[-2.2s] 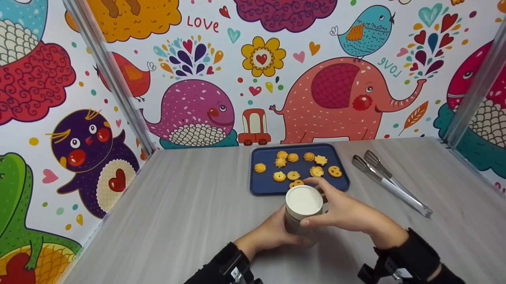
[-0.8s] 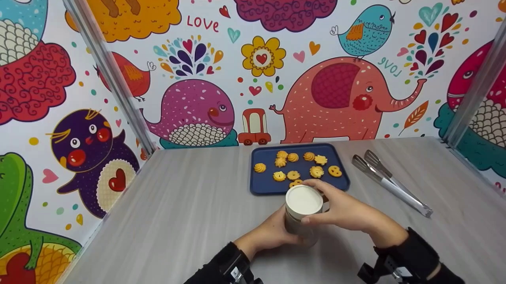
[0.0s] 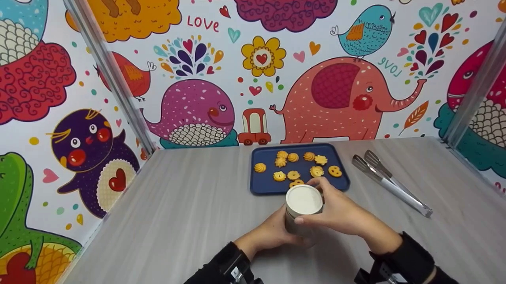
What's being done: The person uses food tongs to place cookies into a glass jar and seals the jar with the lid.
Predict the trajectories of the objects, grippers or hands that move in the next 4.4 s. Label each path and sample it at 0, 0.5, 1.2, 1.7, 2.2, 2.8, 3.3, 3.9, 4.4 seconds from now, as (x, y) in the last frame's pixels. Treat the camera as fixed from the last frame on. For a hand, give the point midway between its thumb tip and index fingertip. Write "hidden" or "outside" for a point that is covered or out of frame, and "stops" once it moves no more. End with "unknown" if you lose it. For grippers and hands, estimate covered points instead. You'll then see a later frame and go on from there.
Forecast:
cream jar lid: (304, 201) (303, 201) (303, 201) (303, 201) (303, 201) (304, 202) (306, 196) (329, 174) (339, 171)
right hand: (301, 205) (300, 205) (301, 202) (301, 202) (300, 206) (300, 205) (302, 199) (325, 176) (331, 173)

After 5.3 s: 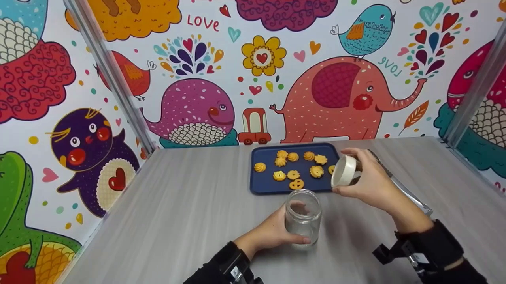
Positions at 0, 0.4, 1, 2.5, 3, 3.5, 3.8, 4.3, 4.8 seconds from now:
cream jar lid: (344, 172) (345, 178) (345, 197) (340, 212) stops
right hand: (337, 173) (338, 184) (341, 206) (333, 210) (377, 176) (390, 184) (391, 185) (393, 185) (399, 185)

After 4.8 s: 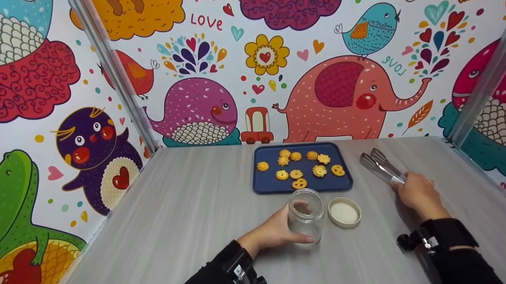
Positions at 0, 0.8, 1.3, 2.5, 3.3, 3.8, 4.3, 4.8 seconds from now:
metal food tongs: (398, 179) (374, 169) (367, 175) (358, 180) (359, 179) (363, 173) (361, 165) (351, 166)
pretzel-shaped cookie: (338, 170) (338, 170) (338, 170) (338, 169) (337, 167) (337, 162) (331, 152) (314, 153)
right hand: (402, 185) (369, 174) (363, 181) (358, 188) (358, 188) (360, 183) (356, 176) (345, 178)

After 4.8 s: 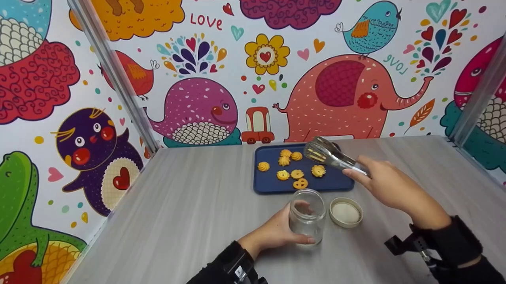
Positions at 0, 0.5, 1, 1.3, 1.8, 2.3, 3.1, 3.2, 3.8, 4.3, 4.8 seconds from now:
metal food tongs: (353, 166) (345, 177) (348, 190) (350, 197) (350, 198) (350, 196) (350, 197) (350, 197) (360, 163) (358, 169) (350, 179)
pretzel-shaped cookie: (315, 153) (304, 166) (305, 189) (308, 198) (308, 200) (308, 210) (302, 229) stops
right hand: (347, 178) (339, 187) (341, 203) (343, 211) (343, 212) (343, 210) (343, 208) (343, 208) (353, 172) (353, 178) (346, 186)

